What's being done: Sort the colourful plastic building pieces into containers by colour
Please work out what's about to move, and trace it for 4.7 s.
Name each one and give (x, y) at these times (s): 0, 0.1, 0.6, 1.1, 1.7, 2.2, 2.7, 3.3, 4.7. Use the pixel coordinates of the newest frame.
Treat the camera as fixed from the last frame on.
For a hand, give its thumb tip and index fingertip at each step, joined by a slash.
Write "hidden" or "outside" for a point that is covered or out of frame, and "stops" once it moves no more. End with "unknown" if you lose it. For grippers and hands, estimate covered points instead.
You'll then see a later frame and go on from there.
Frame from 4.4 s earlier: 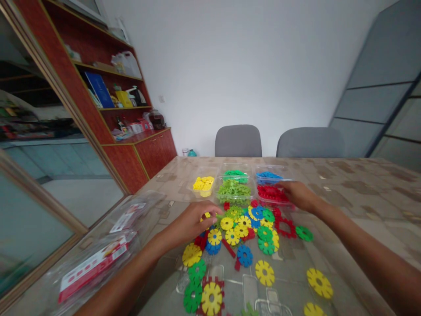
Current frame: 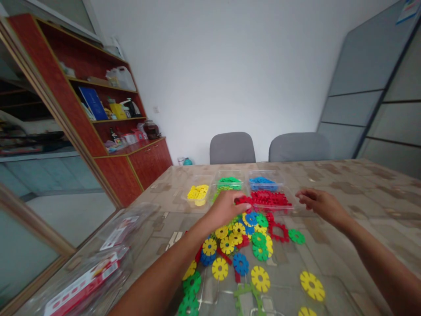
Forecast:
red square frame piece: (244, 200) (250, 188) hidden hidden hidden hidden hidden hidden hidden
blue flower disc: (241, 263) (241, 263) (241, 263) (241, 263) (241, 263) (241, 263) (241, 263) (241, 263) (257, 298)
left hand: (249, 205)/(244, 210) (254, 193)/(251, 197) (230, 200)/(236, 198) (219, 238)/(225, 226) (225, 248)/(231, 233) (225, 245)/(231, 233) (224, 247)/(231, 238) (220, 249)/(229, 227) (217, 256)/(221, 244)
right hand: (295, 193)/(298, 199) (297, 193)/(300, 201) (289, 210)/(290, 217) (270, 237)/(261, 241) (265, 201)/(258, 196) (269, 202)/(260, 197) (279, 200)/(266, 197) (268, 245)/(253, 231) (265, 295)/(254, 285)

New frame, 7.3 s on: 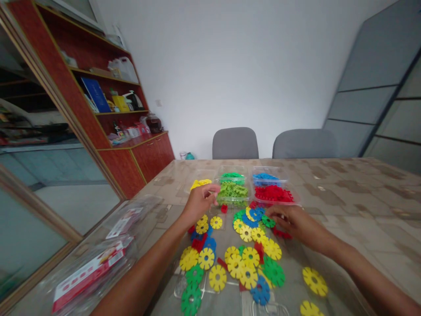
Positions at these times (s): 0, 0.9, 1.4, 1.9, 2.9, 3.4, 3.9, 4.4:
left hand: (218, 195)/(222, 192) (200, 239)/(206, 224) (220, 240)/(229, 227) (238, 250)/(241, 224) (228, 234)/(234, 228) (216, 241)/(221, 227) (192, 257)/(195, 245) (218, 247)/(225, 232)
right hand: (271, 218)/(264, 224) (267, 241)/(246, 228) (271, 234)/(252, 222) (251, 236)/(246, 218) (248, 234)/(239, 220) (278, 246)/(271, 249) (271, 248)/(268, 255) (274, 251)/(270, 255)

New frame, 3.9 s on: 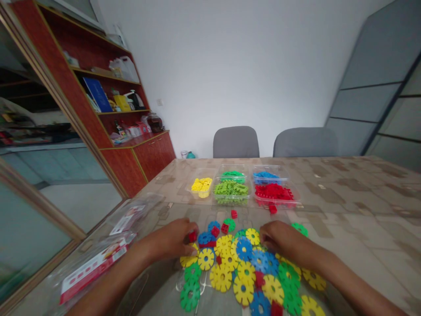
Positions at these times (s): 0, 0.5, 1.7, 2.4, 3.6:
left hand: (193, 253)/(196, 241) (219, 243)/(226, 229) (231, 264)/(241, 245) (228, 262)/(231, 249) (220, 260)/(225, 257)

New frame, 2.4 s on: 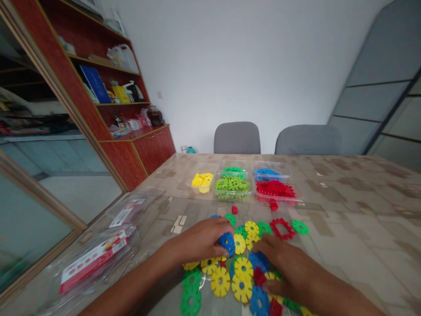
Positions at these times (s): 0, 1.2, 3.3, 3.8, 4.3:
left hand: (228, 257)/(231, 244) (220, 255)/(225, 252) (192, 266)/(208, 251) (185, 265)/(202, 248) (204, 255)/(213, 248)
right hand: (271, 284)/(255, 256) (268, 279)/(258, 269) unknown

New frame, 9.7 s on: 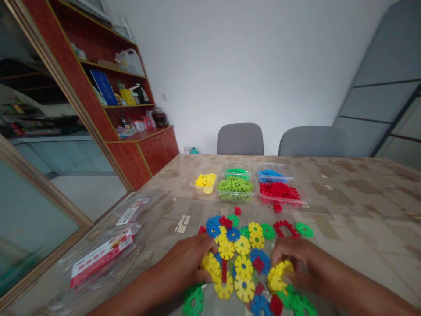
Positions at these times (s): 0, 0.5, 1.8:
yellow flower disc: (280, 276) (258, 288) (196, 177)
bunch of yellow flower discs: (211, 266) (220, 268) (196, 177)
left hand: (207, 279)/(215, 257) (223, 281)/(217, 271) (206, 178)/(197, 183)
right hand: (286, 276)/(277, 275) (261, 287)/(259, 289) (259, 256)/(253, 246)

